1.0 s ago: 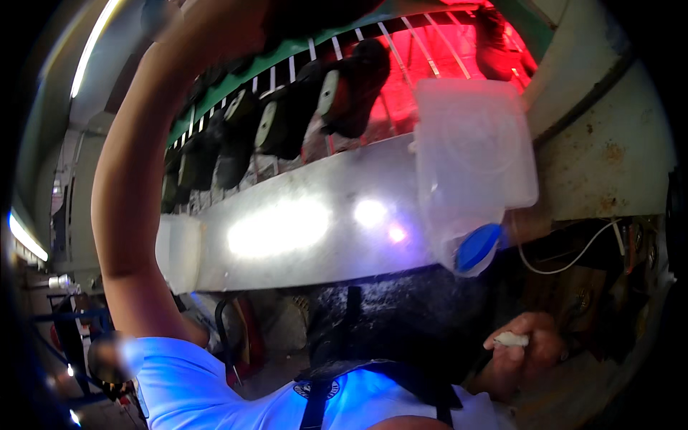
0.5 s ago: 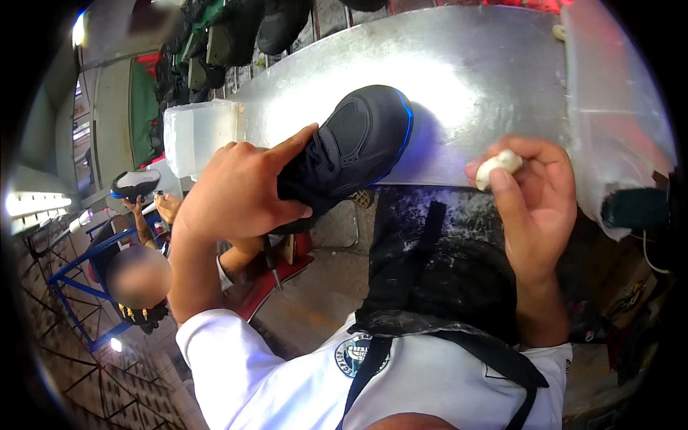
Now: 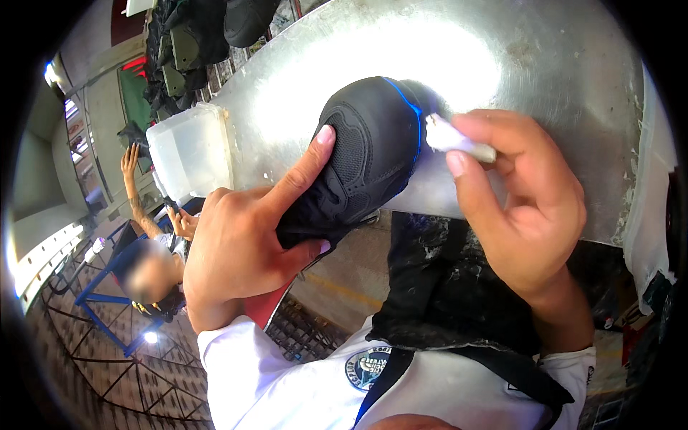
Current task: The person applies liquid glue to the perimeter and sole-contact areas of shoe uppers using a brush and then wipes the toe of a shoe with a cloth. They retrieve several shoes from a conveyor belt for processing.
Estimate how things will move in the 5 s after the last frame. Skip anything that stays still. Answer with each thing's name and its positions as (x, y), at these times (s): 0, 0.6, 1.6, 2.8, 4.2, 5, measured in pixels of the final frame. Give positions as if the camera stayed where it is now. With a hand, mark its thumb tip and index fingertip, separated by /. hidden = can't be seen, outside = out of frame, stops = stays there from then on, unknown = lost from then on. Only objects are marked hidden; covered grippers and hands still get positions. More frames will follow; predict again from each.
black sneaker: (353, 163) (347, 165) (339, 166) (331, 167) (326, 174) (327, 173)
small white wadded cloth: (451, 138) (414, 167) (404, 160) (388, 130) (373, 157) (376, 161)
left hand: (308, 245)/(333, 132) (307, 247)/(328, 135) (294, 247)/(314, 139) (294, 245)/(309, 136) (287, 254)/(303, 147) (287, 249)/(300, 143)
right hand: (462, 160)/(463, 123) (439, 176)/(438, 143) (416, 163)/(423, 132) (410, 152)/(409, 123) (398, 172)/(393, 147) (397, 168)/(390, 141)

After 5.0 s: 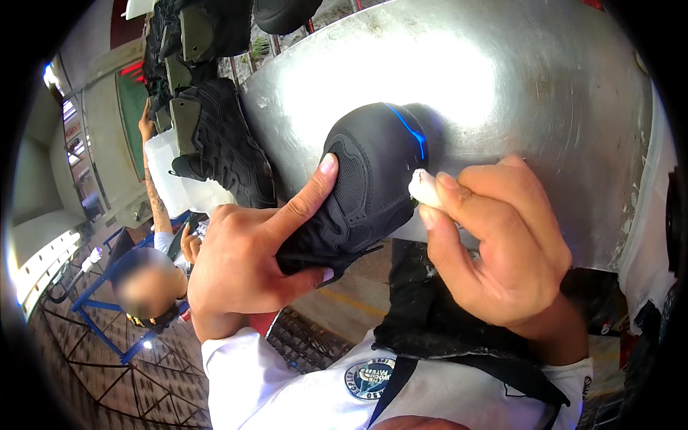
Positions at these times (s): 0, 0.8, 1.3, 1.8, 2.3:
small white wadded cloth: (426, 188) (419, 174) (429, 178) (425, 158) (545, 165)
right hand: (442, 194)/(447, 171) (442, 189)/(446, 166) (446, 189)/(453, 173) (444, 166)/(448, 146) (532, 212)/(558, 165)

